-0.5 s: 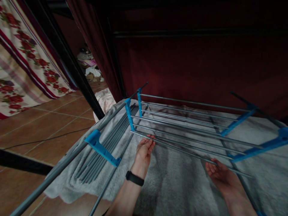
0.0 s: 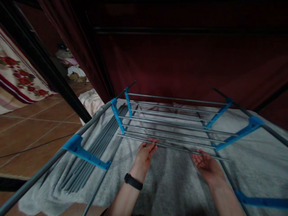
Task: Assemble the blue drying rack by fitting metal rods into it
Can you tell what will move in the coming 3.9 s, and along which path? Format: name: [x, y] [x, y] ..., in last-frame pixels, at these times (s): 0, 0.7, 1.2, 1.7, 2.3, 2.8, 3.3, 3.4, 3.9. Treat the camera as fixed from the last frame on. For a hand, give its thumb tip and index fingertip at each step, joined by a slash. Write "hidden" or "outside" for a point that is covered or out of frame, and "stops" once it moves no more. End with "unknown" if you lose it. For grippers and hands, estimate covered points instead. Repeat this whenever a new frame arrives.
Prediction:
grey metal rod: [170, 147] [171, 147] [167, 147] [169, 146] [166, 147] [162, 143] [158, 144] stops
left hand: [154, 144]/[152, 141] [160, 146]/[157, 143] [161, 146]/[159, 144] [172, 154]/[172, 153] [160, 149]/[167, 146] [156, 145]/[159, 142] [155, 145]/[157, 142] [155, 145]/[156, 143] [156, 145]/[157, 145]
right hand: [200, 153]/[201, 151] [195, 151]/[196, 148] [183, 149]/[185, 148] [184, 147]/[186, 148] [187, 148]/[187, 149] [213, 149]/[214, 148] [221, 151]/[218, 148] [221, 151]/[217, 147] [219, 150]/[217, 147]

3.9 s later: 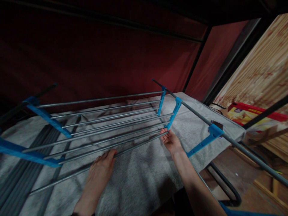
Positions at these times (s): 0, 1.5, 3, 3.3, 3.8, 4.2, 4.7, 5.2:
grey metal rod: [114, 156] [140, 148] [141, 147] [143, 144] [143, 143] [139, 142] [134, 145] [134, 146]
left hand: [113, 158]/[116, 156] [116, 164]/[123, 158] [116, 162]/[117, 158] [106, 163]/[108, 161] [90, 163]/[89, 159] [83, 157]/[81, 159] [74, 158]/[68, 169] [81, 157]/[77, 164]
right hand: [168, 130]/[166, 130] [157, 140]/[156, 138] [159, 139]/[158, 136] [161, 137]/[161, 136] [161, 136]/[162, 136] [158, 137]/[160, 137] stops

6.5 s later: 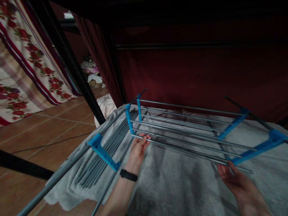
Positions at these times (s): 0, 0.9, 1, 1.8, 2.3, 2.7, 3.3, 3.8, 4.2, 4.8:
grey metal rod: [182, 151] [183, 150] [182, 150] [181, 150] [177, 149] [176, 148] [176, 147] [176, 147] [185, 150] [196, 157]
left hand: [147, 138]/[144, 135] [151, 141]/[148, 140] [149, 139]/[147, 139] [138, 137]/[139, 137] [140, 137]/[141, 136] [140, 138]/[141, 136] [140, 138]/[141, 137] [141, 138]/[143, 136] [151, 142]/[152, 139] [148, 139]/[149, 138]
right hand: [228, 166]/[230, 164] [225, 164]/[228, 162] [226, 164]/[228, 162] [233, 168]/[232, 163] [227, 162]/[229, 161] [225, 160]/[229, 160] [226, 159]/[228, 159] [224, 159]/[228, 159] [224, 161]/[226, 158] [230, 171]/[229, 163]

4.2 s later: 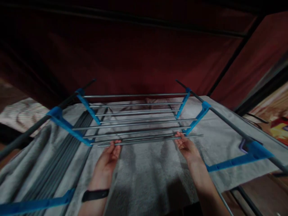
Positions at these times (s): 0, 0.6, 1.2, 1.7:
grey metal rod: [151, 140] [160, 143] [158, 141] [152, 142]
left hand: [114, 145]/[113, 143] [108, 145]/[109, 143] [118, 143]/[115, 144] [111, 143]/[109, 145]
right hand: [180, 136]/[181, 133] [185, 141]/[184, 136] [182, 141]/[181, 135] [187, 142]/[185, 135]

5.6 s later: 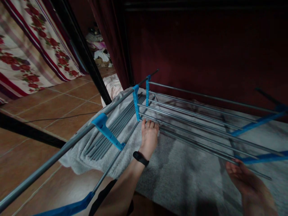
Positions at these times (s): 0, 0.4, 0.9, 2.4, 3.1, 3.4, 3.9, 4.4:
grey metal rod: [189, 143] [188, 142] [184, 141] [181, 140] [193, 137] [198, 133] [207, 131] [206, 128]
left hand: [154, 130]/[158, 128] [161, 134]/[164, 133] [163, 134]/[167, 134] [169, 138]/[168, 136] [171, 135]/[168, 132] [170, 132]/[167, 128] [177, 132]/[174, 126] [175, 130]/[176, 122]

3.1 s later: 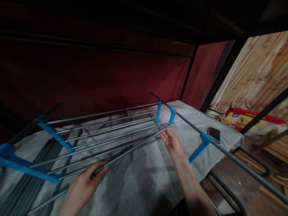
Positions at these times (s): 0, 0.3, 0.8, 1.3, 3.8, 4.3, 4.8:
grey metal rod: [125, 154] [127, 147] [130, 141] [128, 141] [129, 127] stops
left hand: [106, 169]/[106, 165] [103, 166]/[102, 163] [106, 163]/[104, 157] [103, 163]/[103, 153] [96, 138]/[103, 133] [96, 140]/[102, 135] [99, 142]/[103, 136]
right hand: [167, 129]/[167, 128] [161, 125]/[162, 125] [162, 121]/[162, 121] [163, 121]/[163, 121] unknown

